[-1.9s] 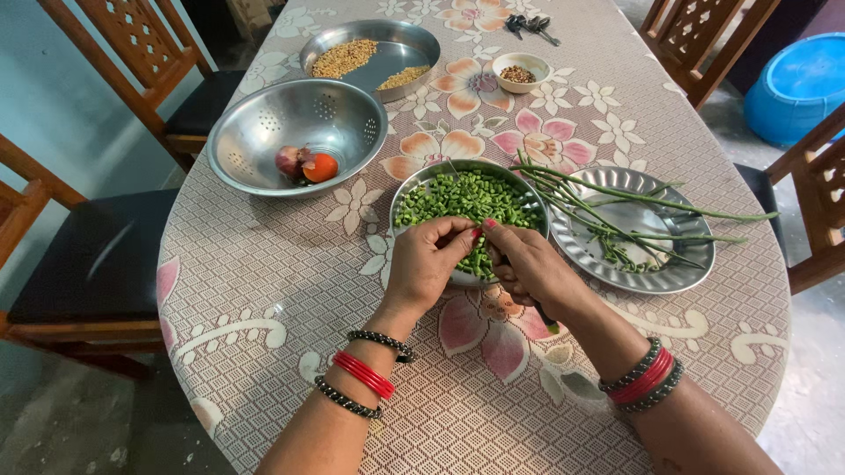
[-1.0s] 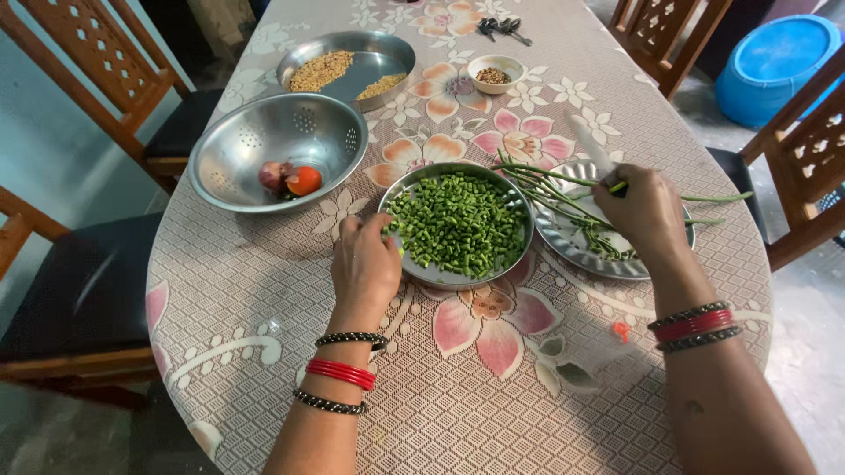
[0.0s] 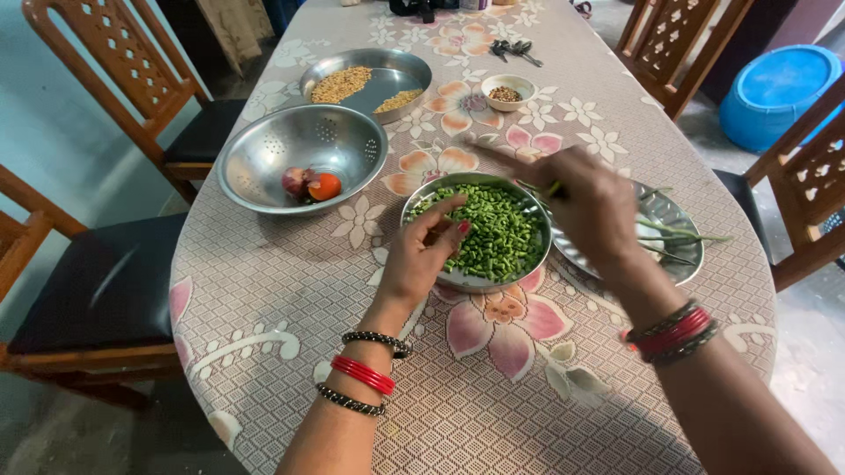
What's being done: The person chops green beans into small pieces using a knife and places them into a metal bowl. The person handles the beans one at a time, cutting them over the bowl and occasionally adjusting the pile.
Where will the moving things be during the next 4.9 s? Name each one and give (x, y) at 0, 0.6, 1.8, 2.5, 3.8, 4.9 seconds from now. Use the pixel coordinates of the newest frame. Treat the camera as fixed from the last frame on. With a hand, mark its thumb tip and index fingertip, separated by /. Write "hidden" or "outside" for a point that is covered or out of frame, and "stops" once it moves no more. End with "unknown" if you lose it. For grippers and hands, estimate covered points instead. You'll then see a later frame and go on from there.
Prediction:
knife with black and green handle: (531, 174) (565, 165) (534, 221) (529, 207) (518, 233) (515, 233)
long green bean: (581, 201) (455, 259) (409, 265) (408, 265) (401, 273) (396, 272)
left hand: (464, 228)/(464, 201) (462, 238)/(465, 223) (469, 232)/(470, 212) (474, 233)/(471, 216) (465, 237)/(463, 225) (460, 233)/(457, 223)
right hand: (541, 181)/(544, 184) (535, 192)/(539, 158) (530, 195)/(529, 229) (521, 203)/(533, 236) (507, 209)/(502, 238) (508, 204)/(522, 246)

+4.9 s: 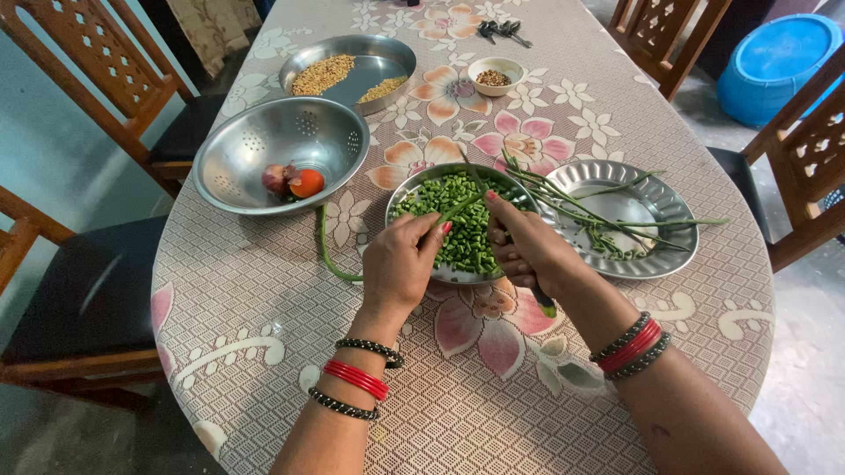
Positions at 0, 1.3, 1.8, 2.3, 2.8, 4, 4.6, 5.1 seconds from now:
left hand: (444, 226)/(441, 216) (456, 230)/(452, 224) (458, 231)/(456, 223) (463, 234)/(459, 230) (458, 233)/(455, 224) stops
right hand: (493, 195)/(508, 238) (489, 192)/(497, 236) (484, 199)/(498, 240) (482, 200)/(489, 240) (480, 200)/(494, 244) (495, 193)/(501, 237) stops

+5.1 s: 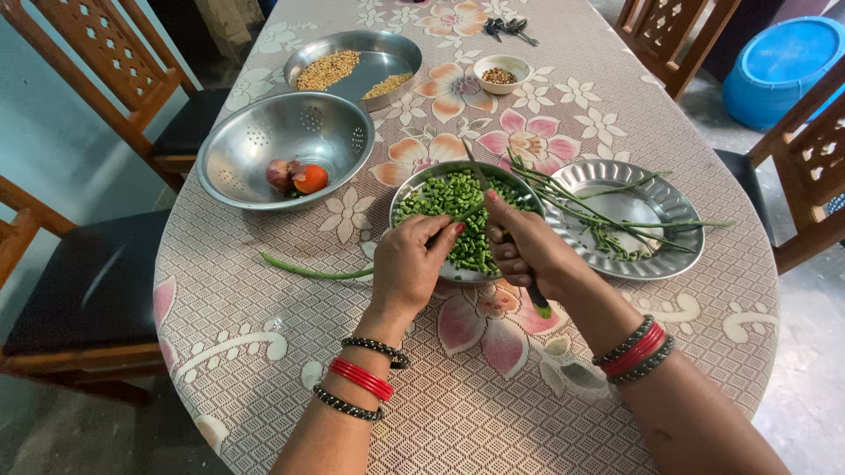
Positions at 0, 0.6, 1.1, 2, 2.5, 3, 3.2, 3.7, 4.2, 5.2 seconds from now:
long green bean: (366, 273) (364, 278) (365, 281) (364, 267) (366, 288) (363, 287) (361, 285) (366, 289) (362, 282) (370, 298)
right hand: (493, 192)/(506, 238) (484, 200)/(498, 242) (482, 203)/(486, 240) (491, 195)/(503, 242) (490, 196)/(497, 238) (486, 201)/(498, 242) (484, 202)/(499, 244) (485, 200)/(492, 238) stops

